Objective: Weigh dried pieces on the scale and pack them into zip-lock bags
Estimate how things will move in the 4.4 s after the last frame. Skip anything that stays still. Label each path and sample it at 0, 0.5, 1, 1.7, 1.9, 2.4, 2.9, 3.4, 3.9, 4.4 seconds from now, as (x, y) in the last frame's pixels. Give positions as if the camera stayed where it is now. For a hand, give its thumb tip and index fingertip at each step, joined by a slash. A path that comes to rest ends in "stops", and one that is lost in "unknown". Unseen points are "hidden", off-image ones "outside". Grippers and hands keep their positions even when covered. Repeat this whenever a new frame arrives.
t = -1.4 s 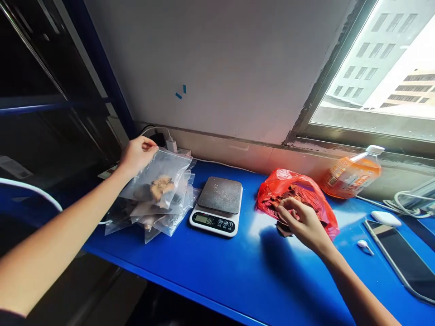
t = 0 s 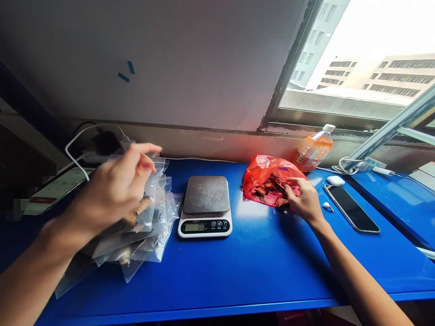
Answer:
red plastic bag of dried pieces: (272, 183) (280, 182) (275, 183) (279, 182) (279, 179) (278, 182) stops
left hand: (151, 169)/(162, 155) (261, 191)/(253, 180) (250, 181)/(251, 175) (249, 166)/(255, 167) (248, 165)/(253, 163) (256, 166)/(257, 166) (266, 195)/(270, 193) (267, 217)/(266, 202) (269, 222)/(264, 209) (267, 224)/(260, 210)
right hand: (287, 186)/(286, 183) (306, 205)/(304, 194) (304, 199)/(306, 199) (313, 190)/(312, 182) (316, 188)/(313, 176) (312, 176)/(310, 175) (275, 198)/(275, 200) (270, 199)/(267, 201) (267, 200)/(263, 196) (263, 183)/(262, 185)

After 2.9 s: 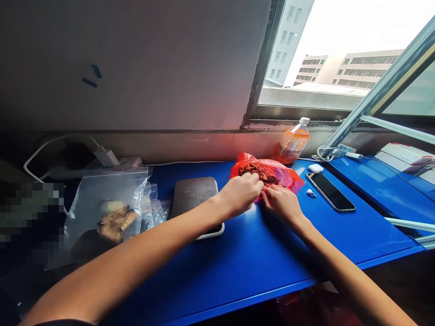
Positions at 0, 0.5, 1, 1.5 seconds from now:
left hand: (254, 192)/(257, 190) (258, 213)/(255, 199) (260, 218)/(254, 205) (258, 220)/(251, 208)
right hand: (263, 194)/(264, 196) (259, 195)/(257, 198) (256, 197)/(252, 193) (250, 181)/(250, 182)

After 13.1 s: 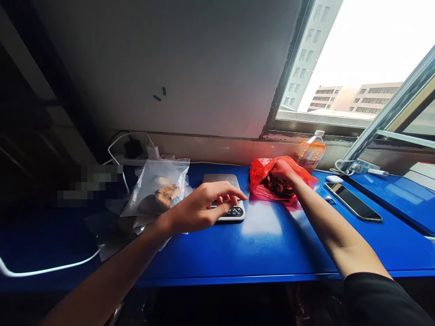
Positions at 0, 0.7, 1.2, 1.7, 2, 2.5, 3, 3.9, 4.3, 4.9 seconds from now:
clear zip-lock bag: (159, 188) (159, 188) (159, 188) (159, 188) (159, 188) (159, 188) (161, 189) (215, 240) (219, 247) (215, 246)
red plastic bag of dried pieces: (277, 181) (279, 178) (281, 179) (281, 180) (280, 180) (282, 179) (281, 181) (291, 188) stops
left hand: (235, 205)/(246, 203) (232, 199)/(241, 197) (249, 215)/(258, 214) (236, 212)/(245, 210) (220, 196)/(228, 192) (205, 177)/(209, 175) (165, 164)/(153, 157) (216, 184)/(222, 179) (223, 194)/(233, 190) (226, 200)/(234, 197)
right hand: (270, 169)/(271, 172) (279, 168)/(281, 172) (293, 171)/(291, 168) (285, 174)/(285, 176) (284, 175)/(285, 174) (283, 171)/(285, 173) (281, 173)/(285, 178) (244, 188)/(242, 191) (235, 201)/(234, 199) (236, 208)/(240, 192)

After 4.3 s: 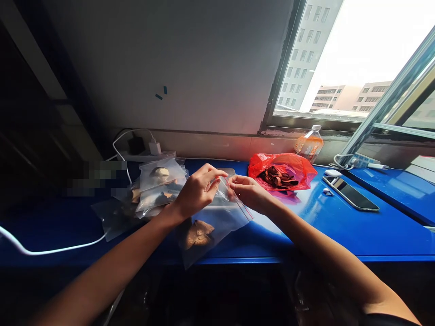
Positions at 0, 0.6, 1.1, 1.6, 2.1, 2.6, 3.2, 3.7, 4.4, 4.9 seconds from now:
clear zip-lock bag: (211, 219) (207, 217) (212, 223) (214, 244) (236, 192) (309, 167) (310, 191) (290, 160) (287, 158) (287, 143)
left hand: (219, 181)/(228, 178) (222, 187)/(230, 184) (227, 193)/(227, 196) (230, 200)/(230, 202) (224, 165)/(223, 165) (270, 142)/(256, 151) (251, 183)/(250, 181) (223, 181)/(223, 183) (233, 184)/(235, 186) (240, 187)/(240, 189)
right hand: (230, 188)/(230, 187) (230, 193)/(235, 180) (230, 193)/(237, 185) (234, 215)/(227, 206) (276, 173)/(267, 175) (305, 186)/(290, 177) (324, 193)/(325, 187) (304, 146)/(310, 148) (303, 141)/(301, 135) (311, 116)/(306, 110)

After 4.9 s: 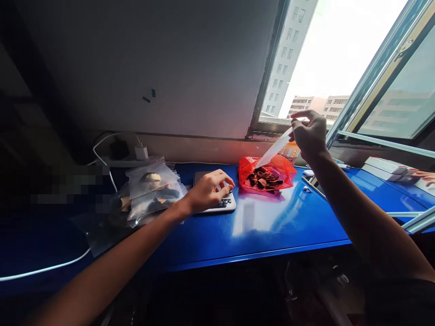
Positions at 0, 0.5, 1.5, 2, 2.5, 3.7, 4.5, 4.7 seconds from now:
clear zip-lock bag: (276, 148) (251, 184) (231, 234) (240, 238) (241, 254) (229, 232) (245, 226) (247, 227)
left hand: (235, 188)/(235, 190) (223, 172)/(228, 178) (227, 191)/(227, 202) (230, 194)/(224, 204) (231, 202)/(221, 215) (227, 189)/(222, 197) (233, 190)/(232, 197) (235, 190)/(233, 199)
right hand: (293, 124)/(288, 119) (281, 187)/(275, 183) (232, 191)/(223, 183) (236, 194)/(230, 190) (241, 205)/(236, 202) (237, 192)/(238, 196) (259, 194)/(261, 195) (266, 197)/(267, 199)

